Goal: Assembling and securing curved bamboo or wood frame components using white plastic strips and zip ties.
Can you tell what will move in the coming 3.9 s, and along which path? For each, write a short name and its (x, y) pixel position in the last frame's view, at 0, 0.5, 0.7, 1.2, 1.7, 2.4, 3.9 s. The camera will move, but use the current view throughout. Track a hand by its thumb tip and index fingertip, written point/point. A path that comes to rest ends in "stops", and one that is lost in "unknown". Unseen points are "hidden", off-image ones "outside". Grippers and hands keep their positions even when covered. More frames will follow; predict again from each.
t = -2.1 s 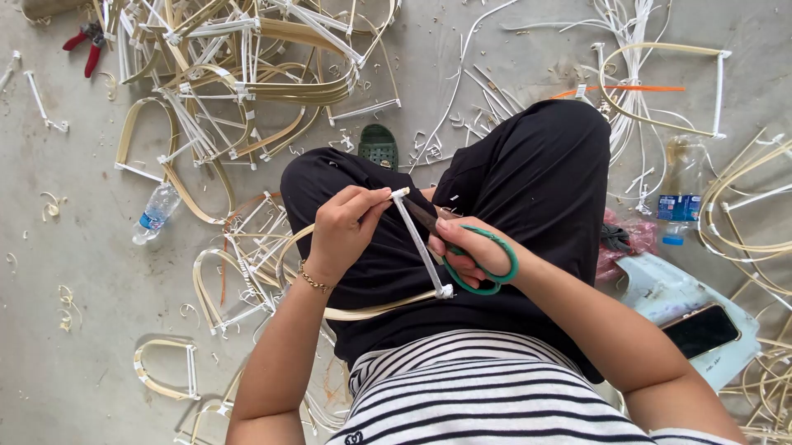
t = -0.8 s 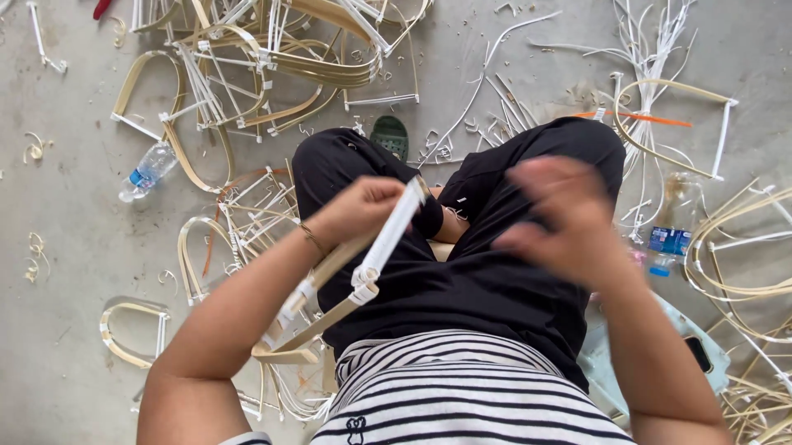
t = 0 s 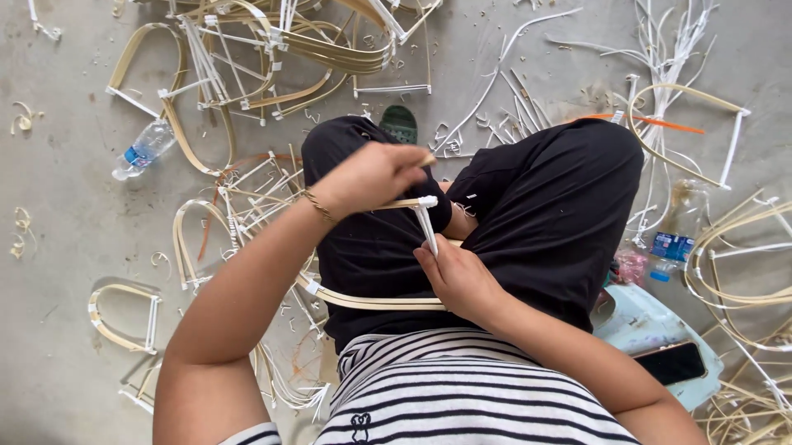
U-shaped bamboo frame with white crossbars: (377, 260) (411, 267) (414, 268) (421, 271) (429, 261) stops
left hand: (422, 178)/(426, 167) (456, 234)/(463, 214) (467, 241)/(463, 227) (468, 256)/(466, 244) (477, 243)/(475, 236) (473, 228)/(482, 216) (480, 248)/(485, 231)
right hand: (417, 251)/(428, 255) (463, 253)/(456, 258) (465, 258)/(460, 252) (557, 197)/(548, 199) (539, 232)/(524, 207) (472, 251)/(467, 260) (487, 226)/(487, 221)

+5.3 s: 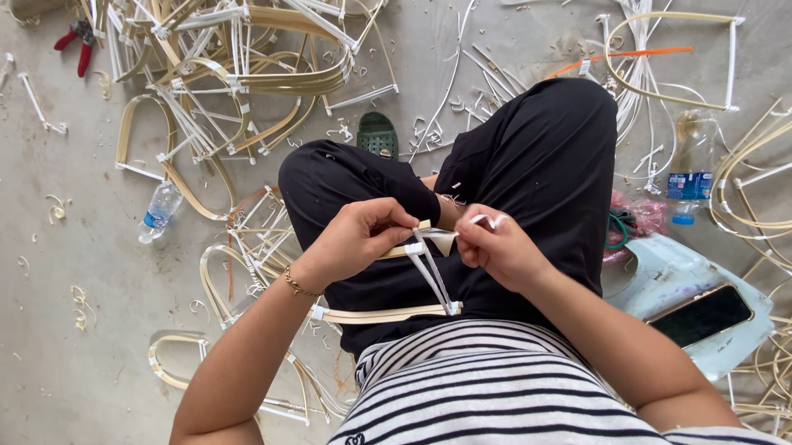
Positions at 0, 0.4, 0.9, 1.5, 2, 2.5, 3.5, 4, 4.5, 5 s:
left hand: (409, 232)/(414, 227) (431, 238)/(436, 232) (426, 225)/(433, 216) (417, 218)/(424, 208) (422, 221)/(407, 214) (431, 248)/(416, 240) (419, 224)/(407, 213) (411, 220)/(405, 218) (418, 220)/(403, 220) (419, 221)/(406, 220)
right hand: (461, 222)/(465, 231) (425, 177)/(428, 180) (438, 221)/(442, 206) (480, 276)/(446, 268) (480, 233)/(459, 205) (424, 197)/(419, 197) (434, 223)/(420, 213) (433, 232)/(430, 209) (421, 232)/(419, 209) (432, 210)/(425, 209)

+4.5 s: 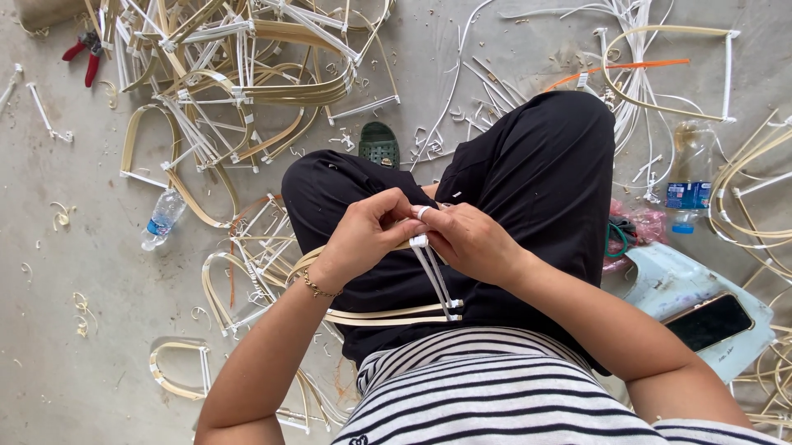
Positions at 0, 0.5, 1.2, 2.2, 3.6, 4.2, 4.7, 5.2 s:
U-shaped bamboo frame with white crossbars: (390, 274) (391, 274) (395, 275) (394, 279) (416, 205) (403, 206) (433, 210) (421, 243)
green-handled scissors: (618, 239) (618, 239) (618, 239) (618, 239) (636, 265) (610, 260) (634, 227) hidden
left hand: (421, 224)/(407, 224) (422, 224)/(409, 223) (413, 224)/(419, 211) (417, 234)/(426, 223) (480, 227)/(476, 224) (475, 235)/(471, 231) (468, 208)/(460, 202) (409, 147)/(426, 137)
right hand: (424, 235)/(422, 213) (435, 213)/(427, 213) (430, 210)/(423, 205) (420, 209)/(421, 213) (565, 283)/(562, 246) (552, 288)/(542, 249) (583, 219)/(588, 205) (610, 214)/(617, 200)

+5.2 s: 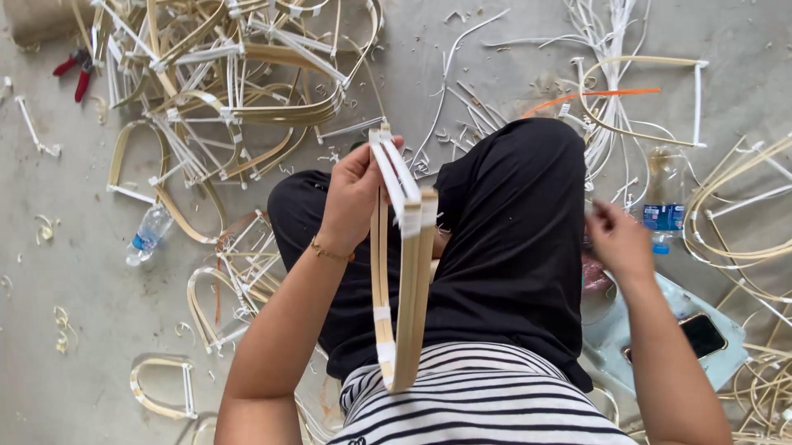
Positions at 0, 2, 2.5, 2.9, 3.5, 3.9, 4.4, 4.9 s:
U-shaped bamboo frame with white crossbars: (401, 247) hidden (201, 229) (208, 217) (214, 217) (289, 227) (361, 318) (394, 357)
red and black pruning shears: hidden hidden (524, 227) (520, 216) (587, 171) (483, 202) (552, 212) (487, 283)
right hand: (587, 216)/(593, 203) (534, 241)/(537, 239) (548, 227)/(555, 222) (534, 219)/(535, 215) (598, 188)/(610, 189) (498, 208)/(507, 181) (562, 261)/(557, 238) (503, 314)/(502, 294)

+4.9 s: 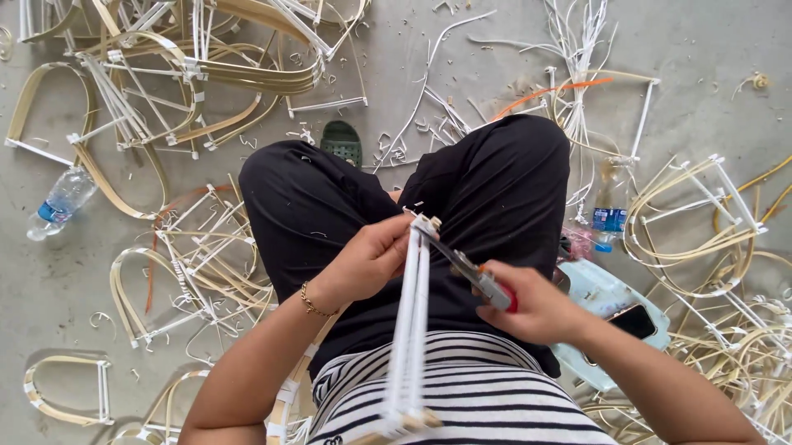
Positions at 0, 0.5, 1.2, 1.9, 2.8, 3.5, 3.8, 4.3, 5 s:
U-shaped bamboo frame with white crossbars: (384, 346) (377, 333) (414, 346) (422, 223) (441, 178) (439, 258) (413, 227) (402, 255) (397, 262)
red and black pruning shears: (476, 274) (499, 255) (501, 276) (610, 196) hidden hidden hidden hidden hidden
left hand: (417, 236)/(434, 239) (423, 230)/(443, 222) (457, 247)/(468, 249) (390, 132)/(404, 114) (366, 141)/(359, 98) (465, 149)/(477, 118) (445, 175)/(461, 149) (468, 281)/(464, 262) (476, 287)/(465, 281)
right hand: (491, 305)/(491, 286) (500, 318)/(487, 265) (505, 317)/(493, 255) (576, 225)/(584, 199) (561, 152)/(514, 172) (442, 168)/(426, 159) (500, 164)/(488, 191) (480, 248)/(484, 275) (476, 280)/(487, 299)

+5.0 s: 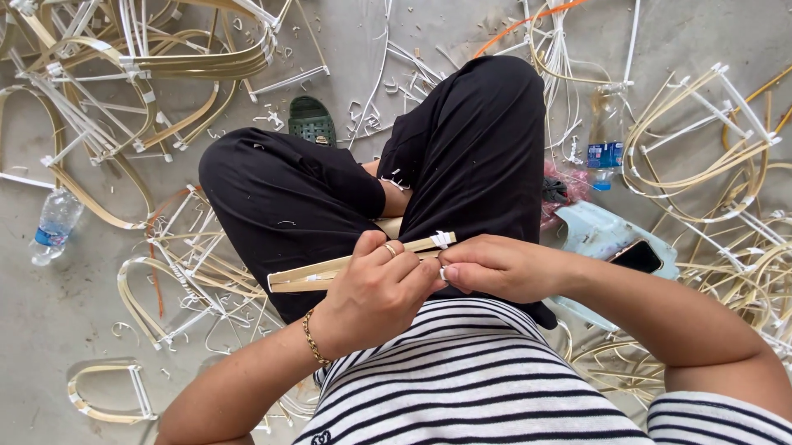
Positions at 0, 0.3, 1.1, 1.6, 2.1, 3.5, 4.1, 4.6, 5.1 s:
U-shaped bamboo frame with white crossbars: (361, 266) (398, 245) (246, 216) (376, 315) (407, 332) (385, 135) (470, 144) (410, 180) (94, 130)
red and black pruning shears: hidden hidden (514, 205) (497, 245) (491, 255) hidden hidden hidden hidden
left hand: (443, 280)/(432, 276) (424, 240)/(429, 212) (323, 150)/(336, 137) (417, 213)/(436, 209) (426, 227)/(439, 225) (246, 107)/(231, 70) (339, 160)/(277, 92) (310, 133)/(323, 140) (114, 155)/(98, 163)
right hand: (445, 271)/(463, 287) (539, 133)/(521, 146) (517, 223)/(529, 218) (515, 296)/(498, 233) (511, 304)/(485, 236) (529, 181)/(517, 146) (456, 203)/(445, 182) (454, 207)/(449, 200) (495, 135)/(483, 128)

